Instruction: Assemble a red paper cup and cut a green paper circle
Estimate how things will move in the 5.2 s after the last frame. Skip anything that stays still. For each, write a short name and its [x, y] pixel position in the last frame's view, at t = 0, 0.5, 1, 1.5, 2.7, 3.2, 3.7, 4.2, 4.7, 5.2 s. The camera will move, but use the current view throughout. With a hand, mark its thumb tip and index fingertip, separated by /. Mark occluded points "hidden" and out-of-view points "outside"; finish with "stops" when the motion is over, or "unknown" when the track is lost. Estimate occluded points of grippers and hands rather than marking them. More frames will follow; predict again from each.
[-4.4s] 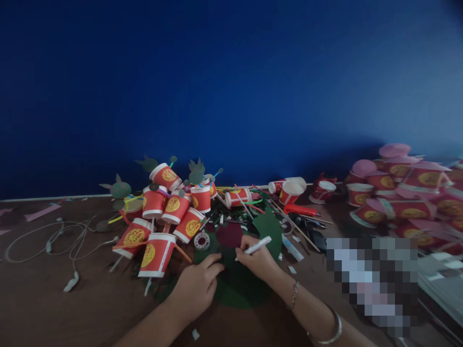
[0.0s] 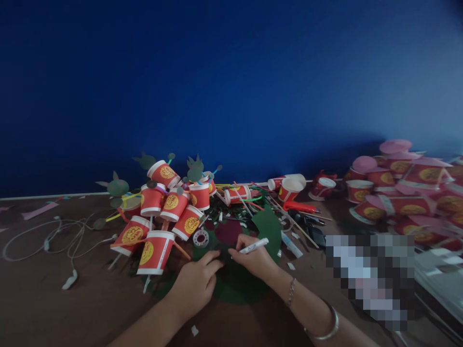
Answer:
right hand: [232, 250]/[241, 253] [232, 249]/[241, 253] [232, 249]/[241, 254] [234, 249]/[242, 253] [232, 249]/[241, 253] [234, 241]/[243, 249] [238, 244]/[247, 250] [238, 248]/[246, 252] [238, 246]/[246, 251] [238, 242]/[247, 249]

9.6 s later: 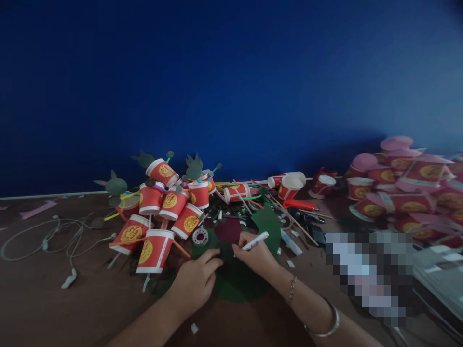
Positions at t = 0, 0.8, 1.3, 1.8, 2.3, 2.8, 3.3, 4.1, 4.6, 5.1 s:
white marker pen: [252, 244] [258, 236] [256, 241] [255, 241] [253, 241] [254, 241] [254, 242] [253, 240] [259, 237] [248, 242]
right hand: [235, 246]/[245, 251] [238, 235]/[247, 242] [237, 239]/[245, 243] [237, 240]/[246, 246] [235, 240]/[245, 246] [237, 240]/[246, 247] [237, 240]/[245, 246] [236, 239]/[245, 246] [238, 233]/[247, 241] [231, 241]/[239, 248]

